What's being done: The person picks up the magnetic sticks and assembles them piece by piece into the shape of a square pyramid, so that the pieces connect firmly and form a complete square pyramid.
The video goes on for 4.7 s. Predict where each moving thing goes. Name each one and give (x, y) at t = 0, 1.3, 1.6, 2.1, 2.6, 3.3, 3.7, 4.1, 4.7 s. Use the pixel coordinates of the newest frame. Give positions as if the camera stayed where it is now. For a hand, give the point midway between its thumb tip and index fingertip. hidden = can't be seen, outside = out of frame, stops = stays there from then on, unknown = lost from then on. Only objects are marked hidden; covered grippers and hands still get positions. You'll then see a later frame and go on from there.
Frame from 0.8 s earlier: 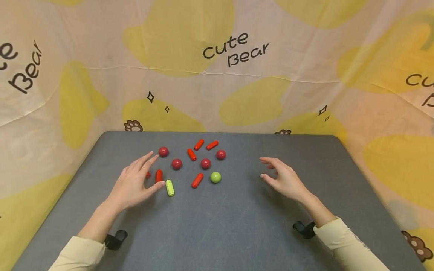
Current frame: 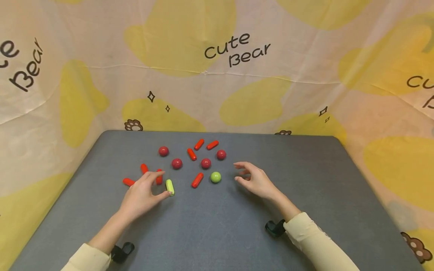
light green magnetic stick: (170, 187) (171, 186) (171, 186) (172, 186) (176, 183) (208, 179) (219, 180) (224, 181) (224, 180)
green magnetic ball: (216, 177) (216, 177) (216, 177) (221, 175) (232, 177) (241, 180) (243, 180) (241, 179) (238, 179)
left hand: (165, 183) (171, 186) (171, 186) (168, 186) (173, 184) (205, 179) (217, 180) (221, 180) (222, 180)
right hand: (233, 172) (211, 176) (211, 177) (216, 175) (228, 176) (237, 180) (239, 180) (238, 180) (233, 179)

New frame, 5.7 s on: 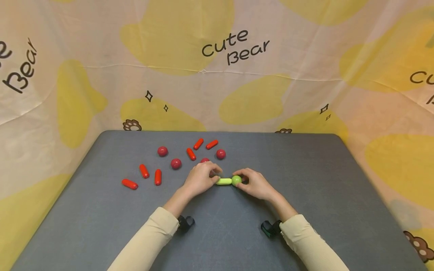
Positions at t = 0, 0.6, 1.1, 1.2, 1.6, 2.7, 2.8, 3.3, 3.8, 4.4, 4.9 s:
light green magnetic stick: (224, 181) (224, 181) (224, 181) (224, 181) (224, 181) (225, 182) (225, 182) (228, 183) (231, 186) stops
green magnetic ball: (237, 181) (236, 181) (236, 181) (236, 181) (236, 181) (238, 181) (238, 181) (241, 184) (242, 194) (239, 199) (239, 200)
dark red magnetic ball: (205, 161) (205, 162) (204, 163) (205, 163) (207, 164) (211, 181) (212, 182) (215, 181) (220, 176) (227, 174) (228, 174)
left hand: (218, 175) (209, 158) (206, 162) (206, 162) (208, 164) (212, 182) (213, 183) (216, 182) (220, 176) (226, 173) (219, 171)

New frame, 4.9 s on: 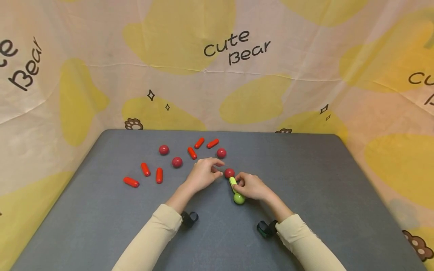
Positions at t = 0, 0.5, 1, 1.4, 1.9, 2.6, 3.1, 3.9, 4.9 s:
dark red magnetic ball: (229, 173) (235, 172) stops
red magnetic stick: (198, 181) (198, 181) (198, 178) (199, 177) (205, 174) (218, 173) (223, 174) stops
left hand: (220, 170) (202, 170) (198, 178) (197, 179) (203, 175) (217, 174) (221, 174) (222, 174) (219, 155)
right hand: (231, 186) (235, 185) (238, 184) (238, 184) (238, 184) (234, 186) (233, 185) (233, 174) (233, 174)

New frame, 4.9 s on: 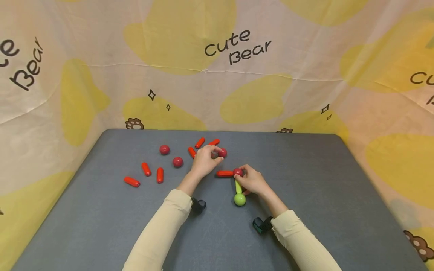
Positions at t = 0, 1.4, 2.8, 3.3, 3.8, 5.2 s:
light green magnetic stick: (239, 187) (239, 187) (239, 187) (239, 185) (240, 188) (228, 194)
green magnetic ball: (240, 199) (240, 199) (240, 199) (241, 198) (239, 201) (214, 194)
dark red magnetic ball: (238, 173) (238, 173) (238, 173) (239, 172) (241, 174) (241, 193)
red magnetic stick: (224, 174) (224, 174) (224, 174) (226, 173) (228, 174) (239, 178)
dark red magnetic ball: (222, 154) (224, 157) (212, 174) (212, 173) (214, 173) (236, 168)
left hand: (220, 155) (223, 156) (211, 174) (211, 174) (210, 173) (212, 194)
right hand: (234, 174) (234, 174) (234, 174) (235, 171) (237, 173) (238, 183)

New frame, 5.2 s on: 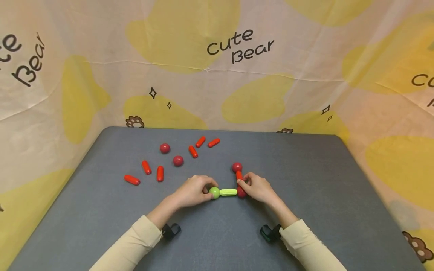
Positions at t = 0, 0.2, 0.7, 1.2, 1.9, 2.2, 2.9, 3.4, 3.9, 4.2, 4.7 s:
red magnetic stick: (160, 174) (160, 174) (160, 174) (160, 174) (160, 174) (161, 173) (162, 174) (174, 176) (196, 174) (208, 171) (220, 171)
left hand: (213, 193) (213, 193) (213, 194) (195, 182) (160, 170) (159, 170) (161, 173) (173, 175) (195, 174) (208, 171) (220, 171)

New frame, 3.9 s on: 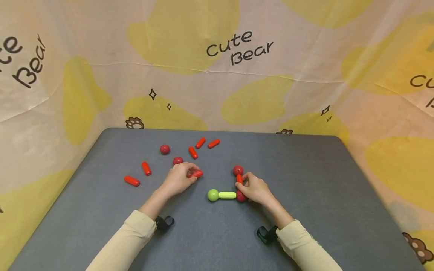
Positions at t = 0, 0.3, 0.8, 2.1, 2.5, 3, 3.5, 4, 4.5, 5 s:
red magnetic stick: (196, 175) (208, 172) (220, 172) (227, 171) stops
left hand: (195, 174) (207, 172) (219, 172) (225, 171) (226, 171) (223, 168) (192, 158) (175, 156) (175, 161) (178, 162)
right hand: (237, 184) (237, 184) (237, 184) (238, 175) (236, 170) stops

